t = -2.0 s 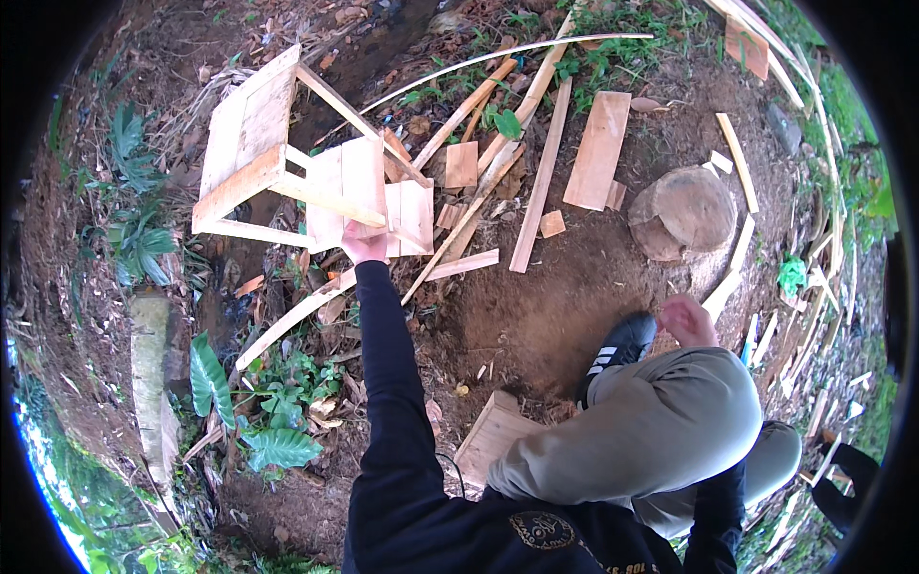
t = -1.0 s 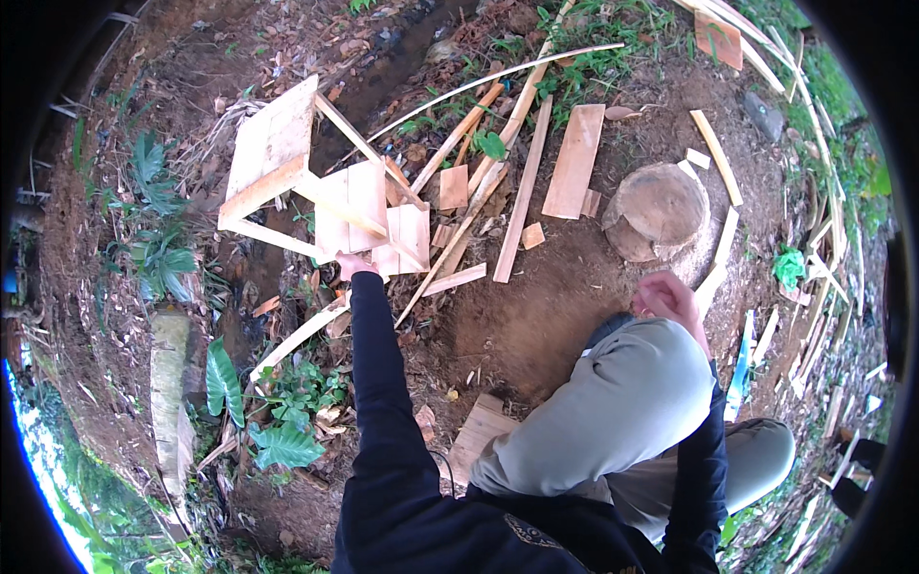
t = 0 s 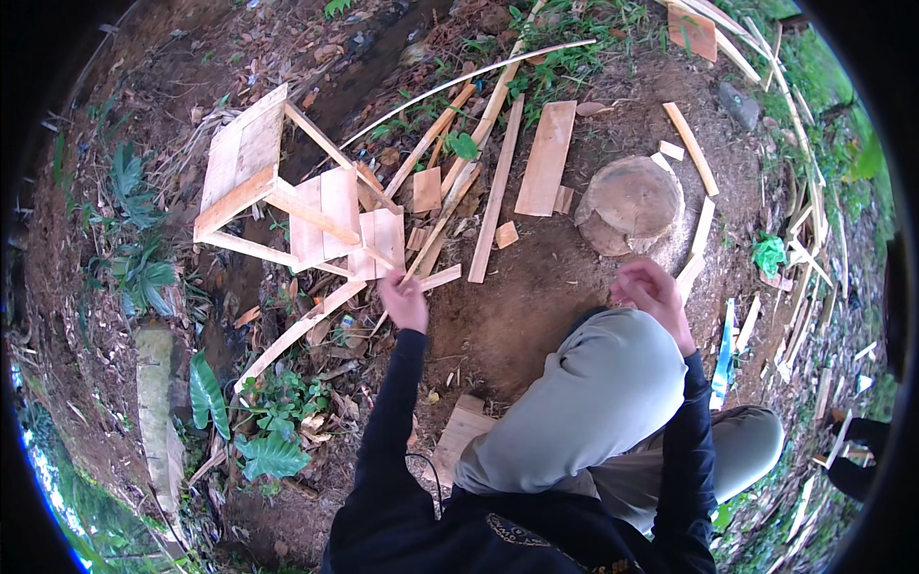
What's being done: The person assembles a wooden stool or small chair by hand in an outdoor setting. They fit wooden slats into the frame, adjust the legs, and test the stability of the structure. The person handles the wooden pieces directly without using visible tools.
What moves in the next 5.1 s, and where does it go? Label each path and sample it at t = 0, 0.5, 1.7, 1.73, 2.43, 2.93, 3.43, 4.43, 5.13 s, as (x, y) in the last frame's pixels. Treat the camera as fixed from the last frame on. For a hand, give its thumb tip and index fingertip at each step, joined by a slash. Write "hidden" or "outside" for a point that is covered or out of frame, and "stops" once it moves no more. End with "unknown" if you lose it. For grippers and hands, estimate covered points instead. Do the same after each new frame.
long wooden batten: (497, 188) (497, 188) (497, 188) (497, 188) (497, 188) (497, 188) (495, 184) (542, 112) (694, 154)
short wooden slat: (689, 276) (689, 276) (689, 276) (689, 276) (715, 300) (704, 279) (695, 301) (723, 149) (723, 149)
left hand: (415, 279)/(399, 272) (323, 449)/(408, 406) outside (496, 569)/(490, 564) (562, 275)/(630, 364) (483, 194)/(491, 208) (489, 256)/(477, 260) (538, 294)/(528, 291) (560, 273)/(560, 253)
right hand: (625, 280)/(621, 275) (681, 294)/(683, 285) (669, 307)/(666, 296) (665, 308)/(662, 297) (670, 291)/(672, 288) (689, 271)/(699, 270) (696, 292)/(706, 292) (712, 171)/(708, 165) (670, 176)/(667, 179)

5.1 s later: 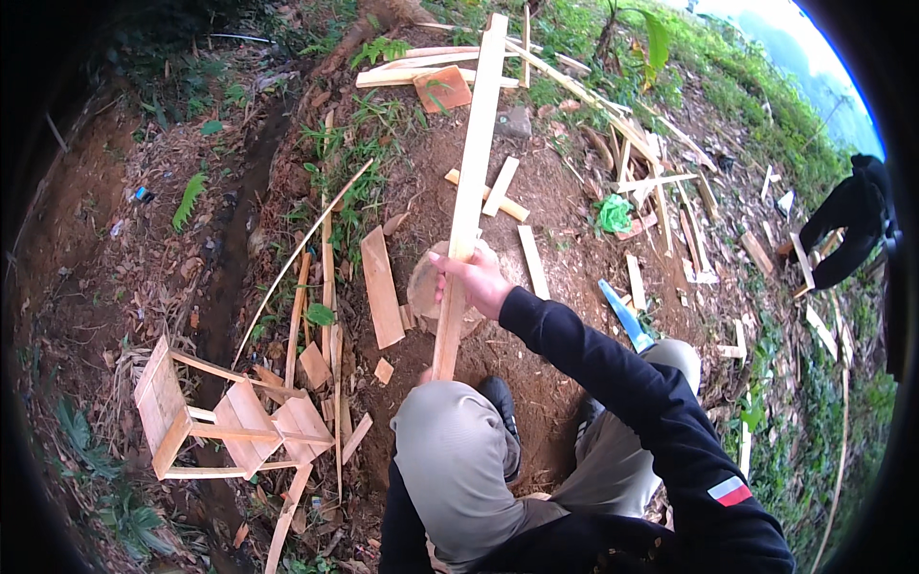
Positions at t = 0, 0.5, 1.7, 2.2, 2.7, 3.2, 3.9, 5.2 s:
long wooden batten: (468, 212) (437, 204) (452, 278) (459, 278) (444, 286) (441, 289) (455, 283) (456, 279)
short wooden slat: (501, 187) (501, 187) (501, 187) (501, 187) (498, 183) (510, 193) (492, 184) (467, 221)
left hand: (434, 378)/(425, 362) (428, 378)/(410, 358) (435, 306)/(428, 283) (440, 307)/(437, 284) (435, 307)/(434, 285) (432, 294)/(421, 281) (425, 307)/(420, 286) (447, 257)/(436, 235)
right hand: (433, 262)/(436, 265) (430, 285)/(440, 288) (531, 359)/(535, 356) (491, 196)/(505, 201) (491, 205)/(514, 191) (510, 215)/(525, 204) (529, 203)/(539, 199) (584, 258)/(567, 214)

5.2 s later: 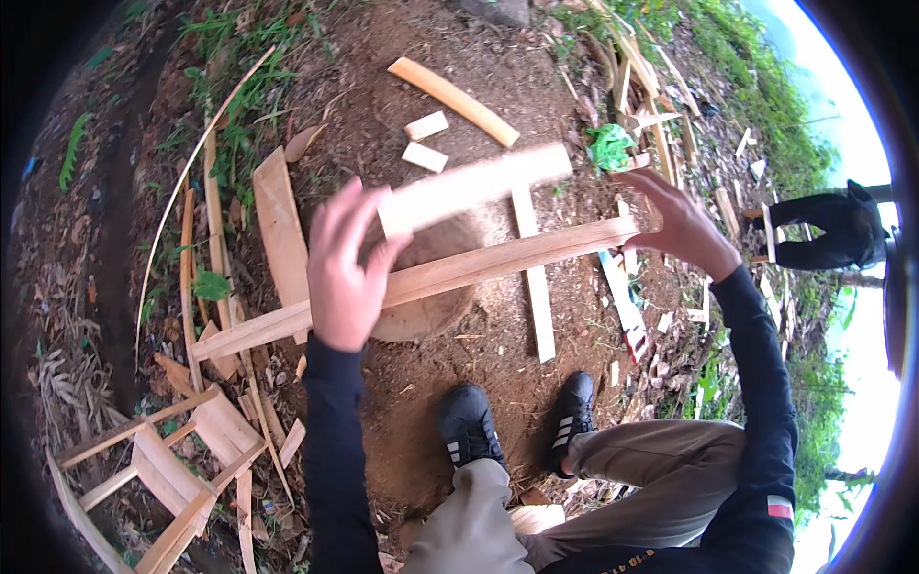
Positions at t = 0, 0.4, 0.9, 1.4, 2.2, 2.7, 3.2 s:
short wooden slat: (477, 189) (392, 136) stops
medium pale wooden slat: (536, 276) (536, 276) (536, 263) (574, 271) (491, 274) (536, 253) (525, 253)
wide wooden board: (283, 237) (283, 237) (262, 225) (236, 155) (364, 178) stops
left hand: (407, 236)/(385, 191) (299, 232)/(266, 218) (273, 219)/(253, 225) (204, 157)/(262, 147) (283, 209)/(296, 186) (376, 319)/(364, 283) (363, 324)/(350, 289)
right hand: (630, 249)/(619, 175) (659, 281)/(658, 232) (531, 317)/(554, 306) (587, 330)/(584, 323) (633, 278)/(626, 238) (632, 240)/(650, 186) (629, 233)/(629, 202)

